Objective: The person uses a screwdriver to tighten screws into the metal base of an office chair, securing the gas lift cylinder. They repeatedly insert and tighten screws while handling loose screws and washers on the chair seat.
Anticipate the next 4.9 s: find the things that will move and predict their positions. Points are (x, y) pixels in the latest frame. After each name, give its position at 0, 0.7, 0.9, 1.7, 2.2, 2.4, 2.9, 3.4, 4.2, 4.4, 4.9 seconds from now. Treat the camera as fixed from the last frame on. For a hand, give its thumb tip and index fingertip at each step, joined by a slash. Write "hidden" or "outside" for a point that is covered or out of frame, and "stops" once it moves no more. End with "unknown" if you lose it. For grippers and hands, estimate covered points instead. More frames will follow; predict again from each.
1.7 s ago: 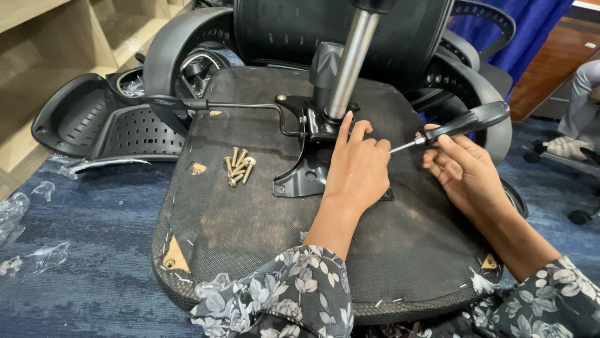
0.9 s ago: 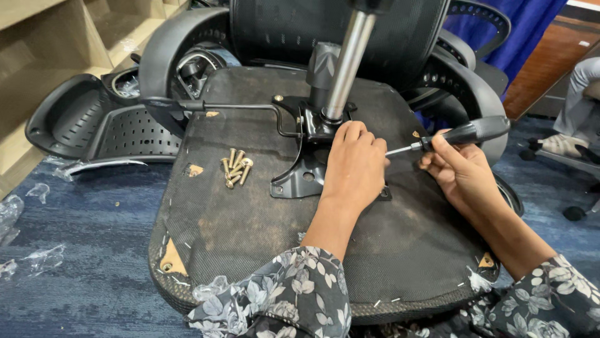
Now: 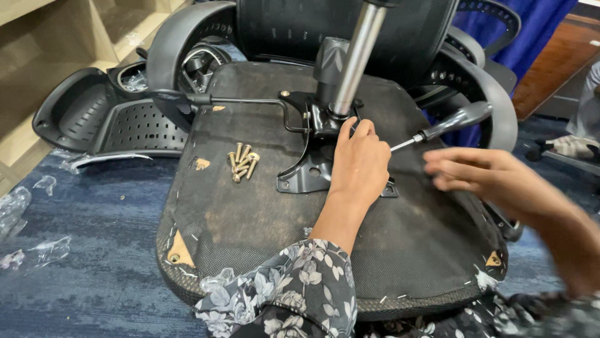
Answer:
left hand: (376, 161)/(378, 160) (378, 163)/(379, 163) (378, 164)/(379, 162) (378, 164)/(379, 163) (379, 160)/(380, 161) (376, 162)/(379, 161) (374, 159)/(377, 152) (373, 158)/(379, 154) (374, 158)/(377, 154) (386, 153)/(381, 151) (387, 158)/(381, 156)
right hand: (451, 166)/(433, 163) (502, 174)/(499, 172) (505, 173)/(501, 172) (500, 168)/(497, 171) (472, 157)/(460, 165) (455, 125)/(434, 131) (440, 134)/(426, 120) (437, 129)/(429, 129) (435, 137)/(424, 124) (438, 129)/(424, 126) (438, 136)/(422, 126)

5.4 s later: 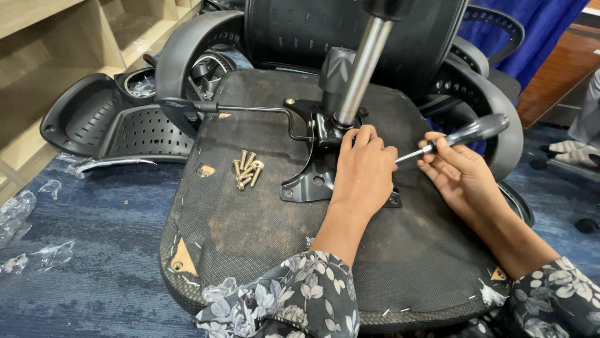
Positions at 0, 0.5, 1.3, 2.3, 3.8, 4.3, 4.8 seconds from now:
left hand: (393, 167)/(388, 161) (391, 165)/(388, 162) (386, 166)/(386, 162) (383, 167)/(383, 165) (389, 167)/(385, 163) (381, 170)/(384, 164) (381, 170)/(383, 166)

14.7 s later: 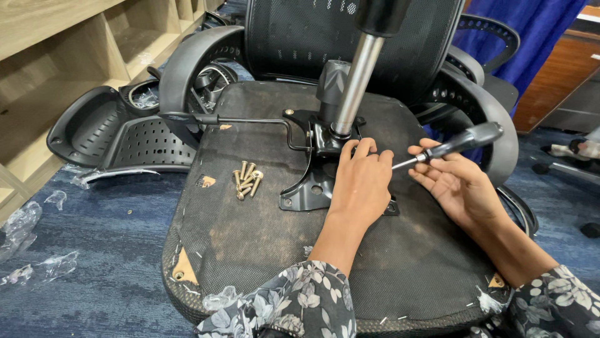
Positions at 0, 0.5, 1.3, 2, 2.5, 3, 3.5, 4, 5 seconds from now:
left hand: (378, 178)/(384, 165) (381, 174)/(385, 165) (375, 177)/(377, 172) (379, 175)/(379, 174) (389, 174)/(382, 173) (395, 177)/(384, 174) (392, 174)/(383, 174) (381, 175)/(382, 170) (388, 176)/(382, 173)

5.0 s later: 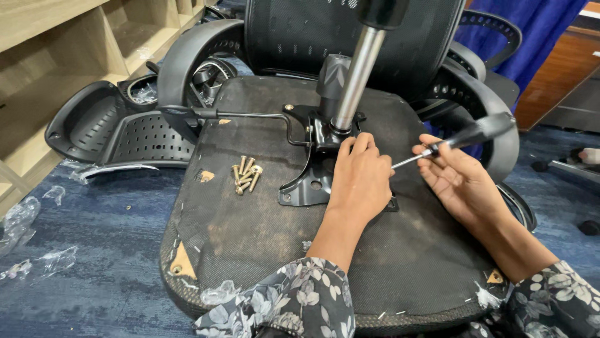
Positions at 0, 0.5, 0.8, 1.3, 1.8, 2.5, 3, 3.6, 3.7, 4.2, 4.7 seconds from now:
black-handled screwdriver: (452, 143) (455, 147) (451, 143) (453, 142) (457, 142) (461, 146) (460, 143) (467, 137) (466, 137) (455, 130) (464, 130)
left hand: (390, 173)/(383, 169) (392, 175)/(386, 170) (392, 173)/(386, 169) (392, 173)/(387, 169) (393, 173)/(388, 168) (391, 171)/(388, 169) (395, 177)/(389, 170) (407, 180)/(399, 170) (404, 176)/(401, 169) (407, 170)/(404, 167) (407, 165)/(406, 154)
right hand: (445, 148)/(426, 142) (442, 146)/(429, 142) (443, 156)/(424, 135) (444, 145)/(430, 139) (446, 143)/(437, 140) (445, 147)/(430, 142) (446, 143)/(433, 142) (450, 145)/(439, 142) (453, 146)/(442, 142) (454, 145)/(430, 129) (446, 145)/(436, 138)

